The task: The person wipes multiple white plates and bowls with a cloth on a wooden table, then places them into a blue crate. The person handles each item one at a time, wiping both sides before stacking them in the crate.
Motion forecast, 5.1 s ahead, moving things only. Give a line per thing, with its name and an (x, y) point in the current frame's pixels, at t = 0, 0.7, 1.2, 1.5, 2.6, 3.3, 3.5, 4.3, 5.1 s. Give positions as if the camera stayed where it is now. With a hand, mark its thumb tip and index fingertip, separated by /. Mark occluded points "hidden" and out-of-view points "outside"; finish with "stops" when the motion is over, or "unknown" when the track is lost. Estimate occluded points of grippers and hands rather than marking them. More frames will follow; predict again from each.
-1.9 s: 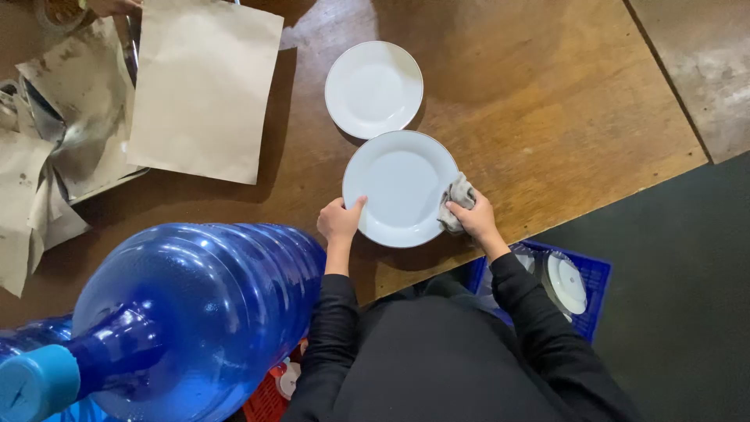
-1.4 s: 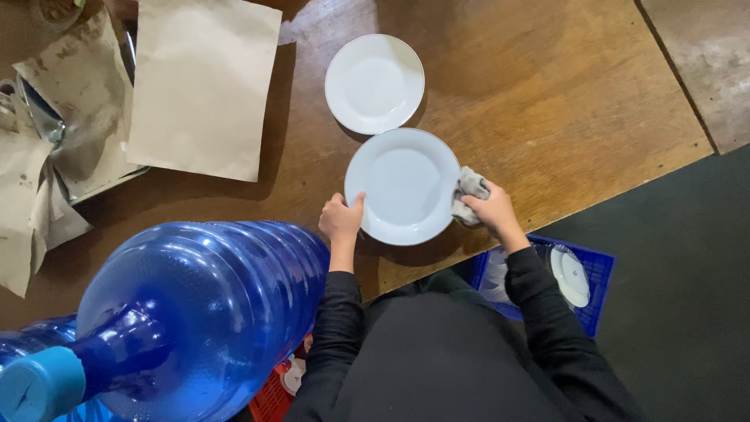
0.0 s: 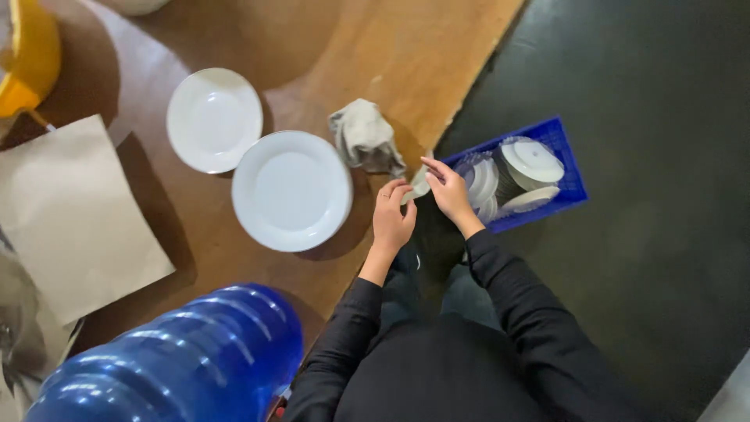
grey cloth: (366, 137) (366, 137) (366, 137) (366, 137) (366, 137) (366, 137) (366, 137) (368, 156) (237, 243)
large white plate: (533, 159) (533, 159) (533, 159) (559, 113) (528, 190) (463, 236) (416, 239) (296, 215) (258, 212)
left hand: (412, 200)/(410, 188) (511, 215)/(507, 209) (522, 183)/(520, 181) (518, 182)/(517, 179) (479, 204)/(463, 200) (424, 264)/(423, 247) (386, 274)/(382, 254) (291, 261)/(285, 244) (271, 252)/(264, 240)
right hand: (429, 175)/(426, 160) (532, 198)/(529, 187) (548, 159)/(552, 139) (552, 130)/(555, 112) (553, 202)/(549, 190) (494, 208)/(482, 196) (446, 204)/(435, 197) (372, 160)/(371, 141) (290, 227)/(272, 223)

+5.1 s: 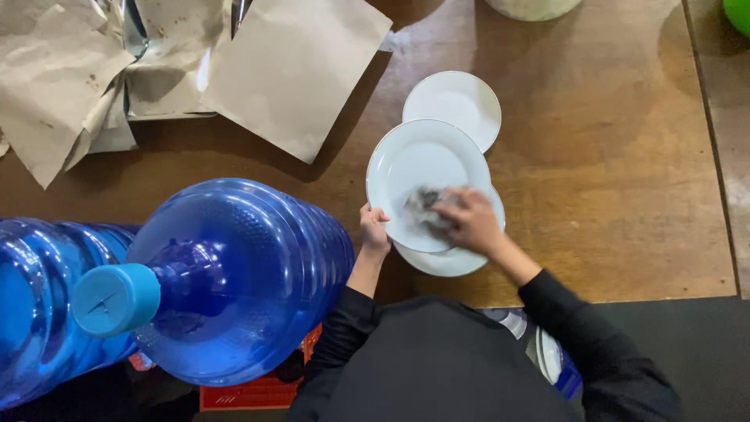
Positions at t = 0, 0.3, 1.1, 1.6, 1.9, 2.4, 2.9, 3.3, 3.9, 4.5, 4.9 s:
grey cloth: (430, 209) (419, 176) (450, 211) (444, 218) (416, 194) (458, 224) (515, 232) (502, 152) (415, 191) (426, 231) (480, 176)
large white plate: (428, 185) (439, 190) (433, 196) (438, 193) (452, 215) (452, 206) (455, 176) (444, 191) (455, 212) (431, 177) (434, 173)
left hand: (384, 214)/(389, 199) (396, 215)/(397, 202) (387, 217)/(392, 204) (391, 216)/(397, 203) (401, 222)/(404, 214) (389, 200)/(407, 192) (383, 181)/(400, 176) (381, 183)/(401, 190) (383, 202)/(390, 195) (368, 186)/(390, 182) (375, 182)/(393, 179)
right hand: (436, 227)/(433, 209) (411, 196)/(408, 174) (449, 228)/(444, 205) (451, 235)/(443, 213) (417, 205)/(412, 176) (478, 244)/(467, 229) (513, 184)/(508, 171) (491, 165)/(490, 150) (416, 197)/(402, 182) (430, 244)/(426, 231) (462, 196)/(465, 183)

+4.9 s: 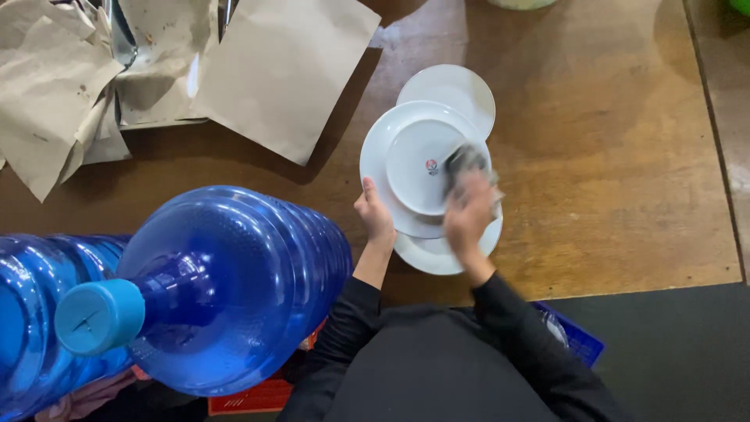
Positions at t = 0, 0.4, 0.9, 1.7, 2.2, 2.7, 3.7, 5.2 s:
grey cloth: (466, 171) (504, 163) (498, 171) (405, 204) (400, 191) (430, 187) (477, 134) hidden
large white plate: (424, 169) (427, 179) (443, 156) (440, 188) (442, 201) (444, 198) (439, 183) (497, 181)
left hand: (366, 180)/(384, 177) (362, 185)/(385, 184) (380, 145)/(391, 148) (382, 194)/(397, 181) (379, 206)/(389, 180) (390, 204)/(399, 179) (389, 211)/(401, 178) (432, 183)/(430, 171)
right hand: (453, 191)/(455, 179) (497, 164)/(490, 165) (471, 200)/(474, 188) (398, 221)/(395, 194) (413, 206)/(402, 178) (433, 203)/(420, 170) (483, 149)/(490, 124) (514, 182)/(485, 166)

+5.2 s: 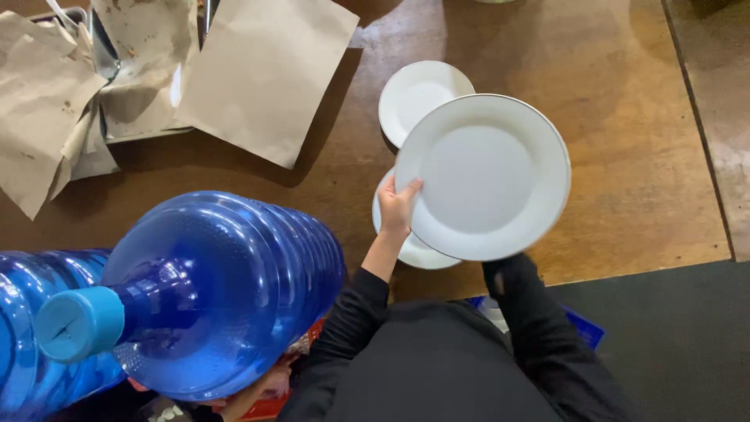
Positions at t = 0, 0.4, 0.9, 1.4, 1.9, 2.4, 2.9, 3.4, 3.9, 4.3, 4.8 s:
grey cloth: hidden (471, 229) (481, 204) (504, 198) (492, 215) (498, 216) (497, 236) (495, 236) (522, 230) (529, 234) (544, 238)
large white plate: (482, 177) (431, 144) (431, 150) (436, 164) (436, 164) (428, 194) (431, 210) (430, 210) (431, 214) (438, 214) (438, 214)
left hand: (418, 182)/(417, 170) (390, 178)/(383, 171) (396, 182)/(395, 178) (389, 181)/(394, 176) (392, 181)/(400, 171) (389, 202)/(395, 198) (394, 222)/(383, 224) (394, 222)/(379, 224) (396, 225)/(378, 227) (394, 232)/(370, 224) (436, 274)/(425, 255)
right hand: (498, 176)/(470, 163) (466, 197)/(462, 187) (460, 195)/(474, 181) (483, 185)/(494, 175) (481, 183)/(482, 171) (481, 204)/(487, 193) (482, 225)/(493, 212) (479, 229)/(501, 218) (524, 218)/(543, 208) (545, 223)/(554, 210) (538, 283)/(534, 269)

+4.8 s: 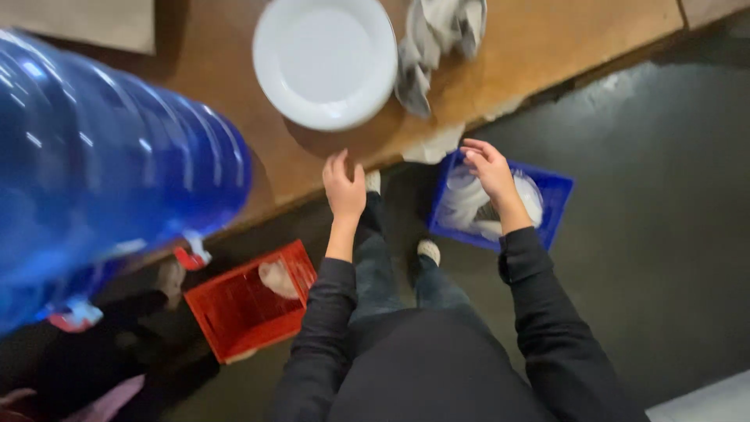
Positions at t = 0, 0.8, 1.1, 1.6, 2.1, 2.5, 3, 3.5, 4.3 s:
large white plate: hidden hidden hidden (461, 189) (457, 193) (460, 191) (473, 223) (521, 267) (406, 203)
small white plate: hidden hidden hidden (454, 179) (451, 183) (452, 183) (466, 228) hidden hidden
left hand: (359, 167)/(342, 149) (391, 190)/(354, 161) (389, 197)/(362, 179) (472, 237)/(466, 231) (464, 213)/(457, 212) (445, 212)/(451, 221) (444, 222)/(453, 218) (487, 243)/(502, 213) (330, 211)/(346, 189)
right hand: (469, 153)/(465, 142) (471, 205)/(468, 199) (484, 214)/(486, 204) (475, 199)/(479, 187) (469, 179)/(474, 186) (469, 186)/(482, 189) (494, 248)/(506, 239) (569, 303)/(566, 281) (458, 212)/(444, 192)

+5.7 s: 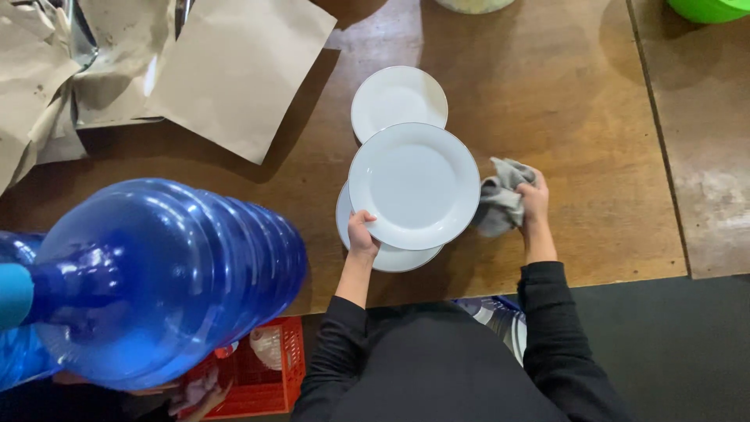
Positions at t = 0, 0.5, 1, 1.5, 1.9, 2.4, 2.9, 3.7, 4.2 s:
grey cloth: (502, 197) (503, 221) (522, 246) (514, 247) (528, 260) (429, 163) (391, 170) (368, 225) (351, 229)
large white plate: (414, 185) (457, 162) (508, 173) (511, 173) (504, 176) (412, 174) (384, 184) (378, 181) (391, 194)
left hand: (371, 216)/(369, 192) (412, 165)/(416, 151) (473, 156)/(473, 150) (473, 155)/(465, 138) (452, 151)/(462, 154) (364, 196)/(373, 175) (341, 212)/(350, 188) (331, 212)/(341, 186) (342, 214)/(352, 190)
right hand: (507, 185)/(512, 168) (498, 183)/(503, 169) (536, 213)/(545, 205) (538, 212)/(548, 204) (547, 215)/(553, 199) (431, 128)/(444, 108) (396, 162)/(395, 131) (381, 238)/(366, 210) (360, 233)/(343, 204)

